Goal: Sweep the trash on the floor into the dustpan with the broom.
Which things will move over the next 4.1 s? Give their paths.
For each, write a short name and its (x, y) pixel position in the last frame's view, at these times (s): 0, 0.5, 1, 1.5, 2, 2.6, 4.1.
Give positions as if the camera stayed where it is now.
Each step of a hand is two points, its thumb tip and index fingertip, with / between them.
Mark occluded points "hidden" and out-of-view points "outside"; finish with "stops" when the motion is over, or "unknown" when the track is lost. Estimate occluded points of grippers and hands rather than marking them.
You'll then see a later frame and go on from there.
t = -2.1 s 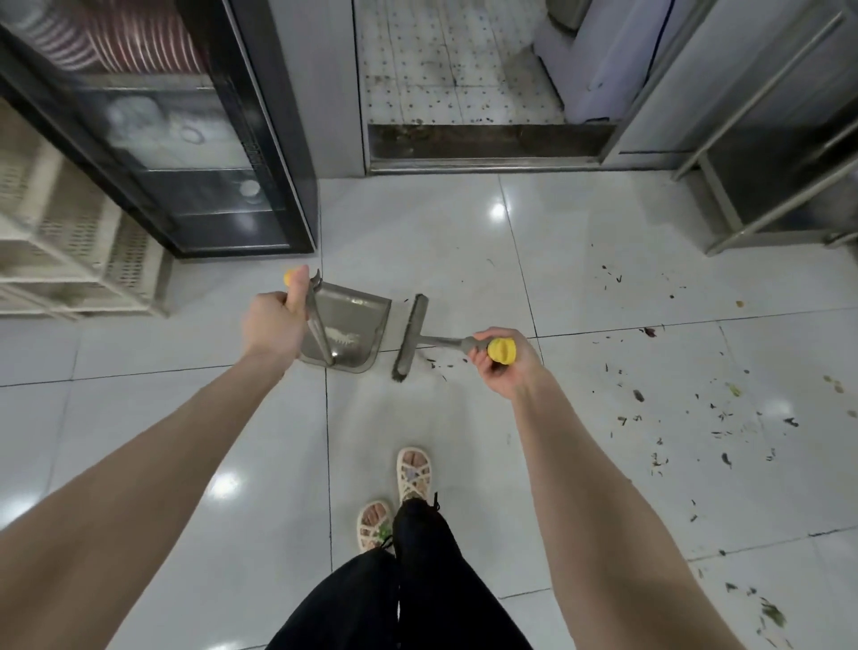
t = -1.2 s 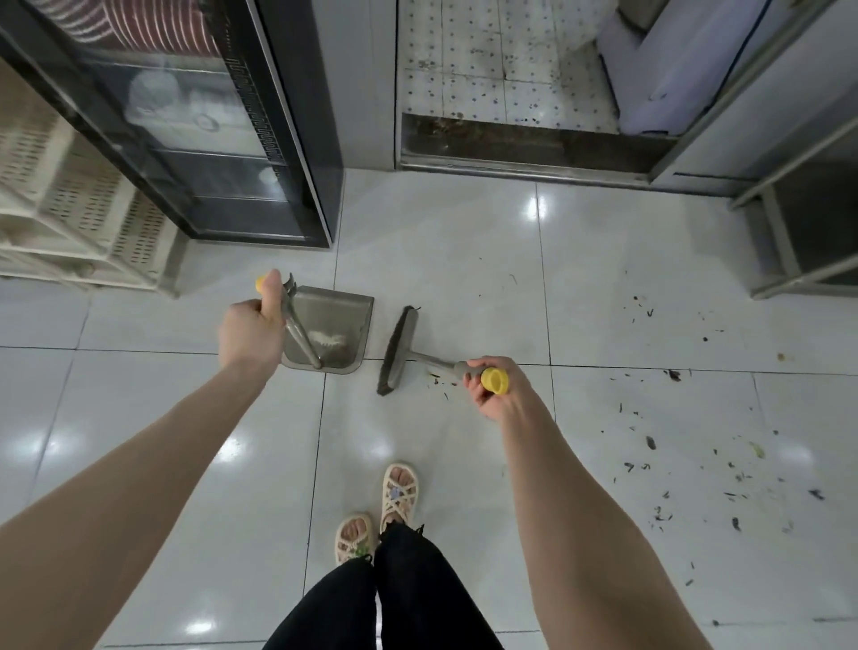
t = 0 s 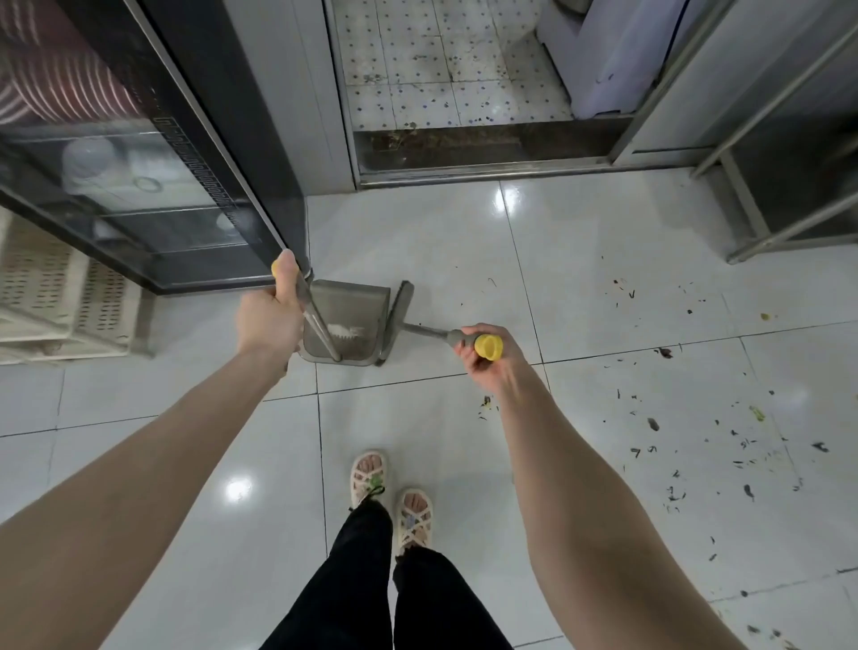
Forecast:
gray long-handled dustpan: (343, 320) (370, 271) (426, 278) (438, 319) (577, 470) (680, 581) outside
gray broom with yellow handle tip: (425, 331) (464, 326) (525, 363) (497, 384) (669, 529) (780, 649) outside
left hand: (285, 248)/(298, 311) (340, 194)/(337, 254) (398, 192)/(392, 256) (431, 247)/(412, 304) (564, 391)/(537, 442) (669, 493)/(627, 530) outside
right hand: (461, 331)/(470, 334) (513, 338)/(512, 339) (573, 375)/(580, 378) (551, 401)/(556, 406) (728, 546)/(743, 558) outside outside

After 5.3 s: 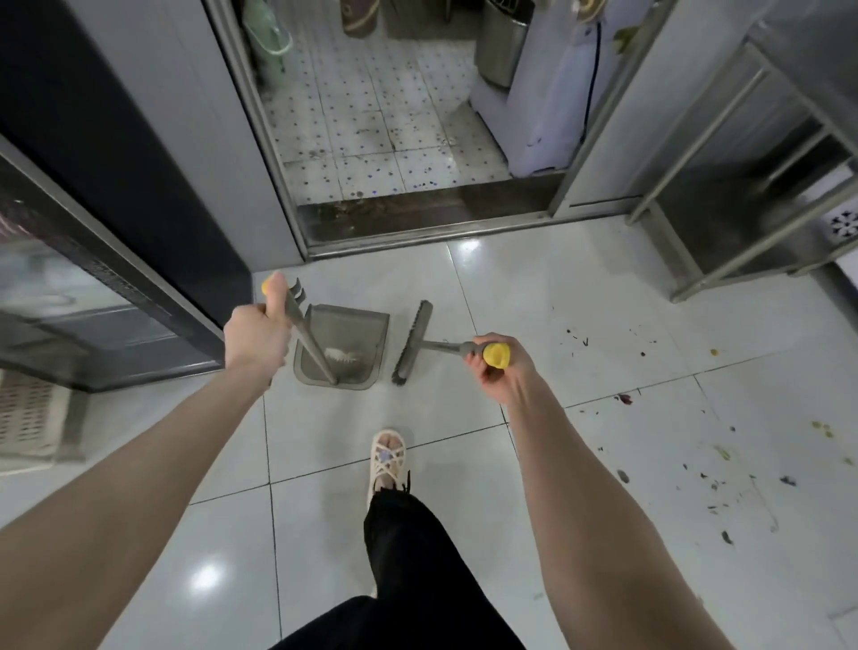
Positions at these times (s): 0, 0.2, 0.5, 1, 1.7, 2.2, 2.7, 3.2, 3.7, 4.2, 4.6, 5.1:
gray long-handled dustpan: (337, 344) (330, 279) (318, 212) (333, 209) (294, 216) (222, 177) (240, 168) (342, 214) (485, 272) (571, 260) (595, 198) (613, 145)
gray broom with yellow handle tip: (440, 346) (412, 290) (387, 244) (439, 273) (390, 251) (310, 219) (333, 221) (436, 283) (563, 373) (630, 325) (636, 254) (642, 210)
left hand: (278, 269)/(285, 328) (264, 210)/(275, 267) (259, 151)/(267, 208) (304, 152)/(301, 201) (247, 145)/(251, 204) (166, 101)/(182, 160) (194, 103)/(208, 156) (325, 143)/(322, 195) (484, 192)/(461, 247) (573, 182)/(545, 234) (602, 126)/(572, 173) (626, 91)/(598, 128)
right hand: (474, 341)/(483, 343) (443, 287)/(450, 289) (416, 245)/(420, 244) (481, 278)/(481, 275) (425, 253)/(426, 251) (346, 222)/(344, 219) (366, 221)/(365, 218) (474, 296)/(471, 293) (600, 389)/(605, 388) (673, 344)/(669, 345) (664, 268)/(663, 270) (669, 227)/(667, 224)

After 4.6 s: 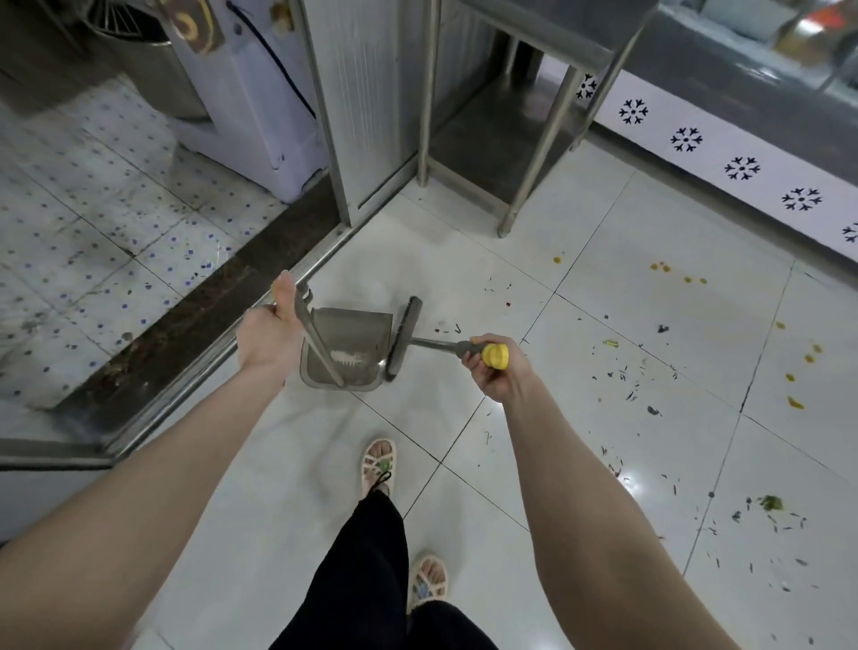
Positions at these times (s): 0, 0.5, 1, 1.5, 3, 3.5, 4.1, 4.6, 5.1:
gray long-handled dustpan: (342, 346) (327, 236) (387, 225) (393, 205) (441, 183) (415, 122) (420, 92) (470, 118) (488, 133)
gray broom with yellow handle tip: (433, 343) (411, 265) (486, 292) (467, 255) (520, 224) (483, 153) (489, 138) (551, 184) (547, 185)
left hand: (284, 265)/(295, 332) (295, 167)/(296, 223) (364, 147)/(362, 214) (354, 125)/(353, 187) (414, 113)/(405, 170) (389, 51)/(382, 115) (405, 35)/(397, 89) (461, 60)/(447, 112) (484, 77)/(465, 126)
right hand: (468, 341)/(469, 345) (448, 269)/(444, 270) (532, 300)/(526, 301) (515, 261)/(509, 264) (559, 227)/(555, 231) (504, 155)/(509, 159) (520, 147)/(521, 144) (586, 194)/(585, 191) (586, 194)/(581, 199)

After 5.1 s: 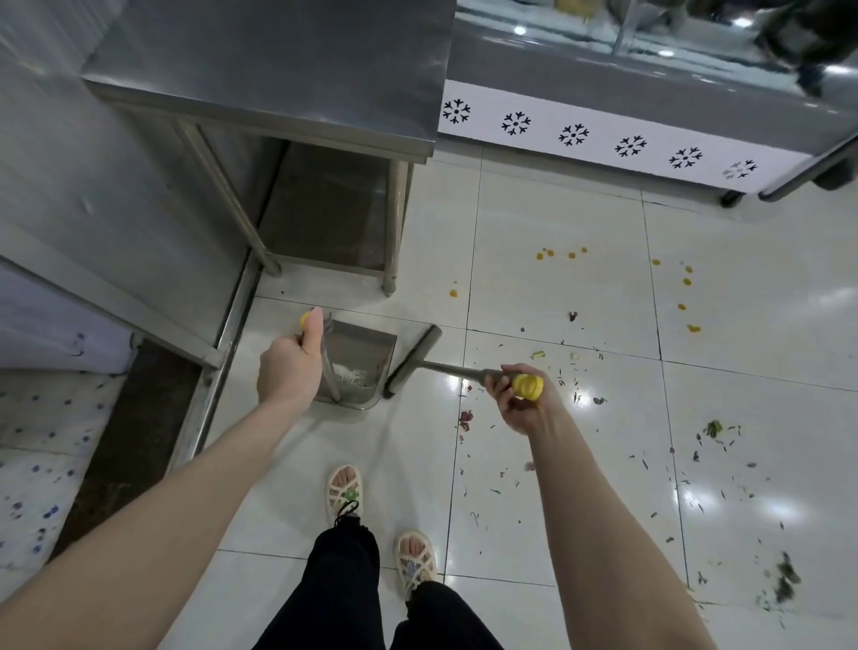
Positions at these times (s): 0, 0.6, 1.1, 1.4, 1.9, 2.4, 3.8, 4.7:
gray long-handled dustpan: (353, 362) (390, 418) (404, 452) (424, 498) (495, 638) outside outside outside
gray broom with yellow handle tip: (448, 369) (469, 424) (475, 441) (503, 483) (614, 615) (630, 627) outside outside
left hand: (313, 305)/(317, 358) (336, 373)/(343, 426) (358, 416)/(360, 468) (386, 463)/(382, 513) (454, 594)/(442, 634) outside outside outside
right hand: (498, 369)/(494, 373) (488, 448)/(498, 448) (503, 477)/(516, 479) (539, 522)/(542, 524) outside outside outside outside

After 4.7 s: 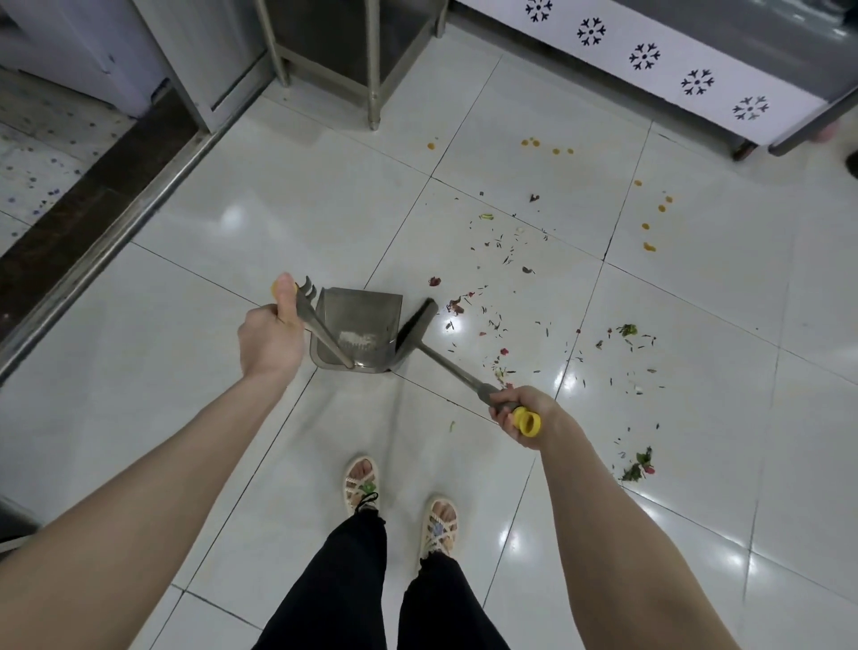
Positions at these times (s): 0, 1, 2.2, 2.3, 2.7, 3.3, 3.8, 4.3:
gray long-handled dustpan: (353, 327) (441, 448) (596, 557) (612, 553) (620, 511) (455, 280) (387, 122) outside
gray broom with yellow handle tip: (448, 365) (516, 449) (664, 536) (685, 531) (680, 461) (541, 289) (471, 149) (420, 52)
left hand: (287, 267)/(298, 330) (385, 399)/(382, 439) (566, 517)/(535, 535) (582, 514)/(550, 535) (584, 467)/(552, 501) (410, 205)/(404, 267) (336, 33)/(341, 111) outside
right hand: (489, 403)/(492, 404) (579, 486)/(579, 474) (729, 576)/(725, 572) (747, 565)/(742, 562) (741, 498)/(725, 489) (586, 313)/(579, 311) (505, 165)/(504, 164) (449, 68)/(449, 68)

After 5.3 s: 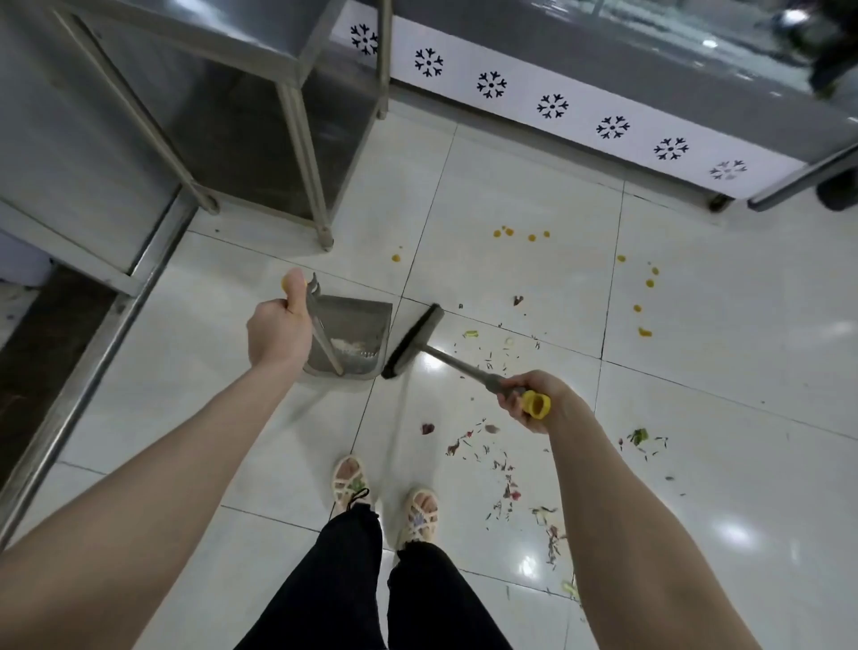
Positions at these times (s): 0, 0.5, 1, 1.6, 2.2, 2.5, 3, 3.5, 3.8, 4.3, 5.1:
gray long-handled dustpan: (345, 335) (408, 367) (400, 303) (441, 305) (499, 276) (503, 256) (518, 307) (531, 409) (502, 414) (378, 403) (428, 482)
gray broom with yellow handle tip: (449, 360) (505, 385) (488, 318) (538, 359) (572, 310) (562, 295) (578, 355) (619, 436) (588, 410) (471, 385) (523, 483)
left hand: (295, 260)/(305, 325) (351, 294)/(355, 354) (355, 230)/(356, 294) (417, 225)/(406, 290) (474, 204)/(453, 268) (488, 189)/(464, 249) (506, 244)/(477, 300) (505, 338)/(481, 388) (466, 350)/(448, 399) (325, 354)/(332, 404) (375, 424)/(375, 465)
right hand: (498, 389)/(496, 393) (550, 407)/(547, 408) (516, 348)/(515, 345) (566, 394)/(563, 391) (589, 344)/(585, 339) (576, 325)/(574, 321) (596, 382)/(591, 381) (649, 452)/(654, 454) (621, 437)/(618, 436) (502, 407)/(502, 407) (560, 523)/(555, 526)

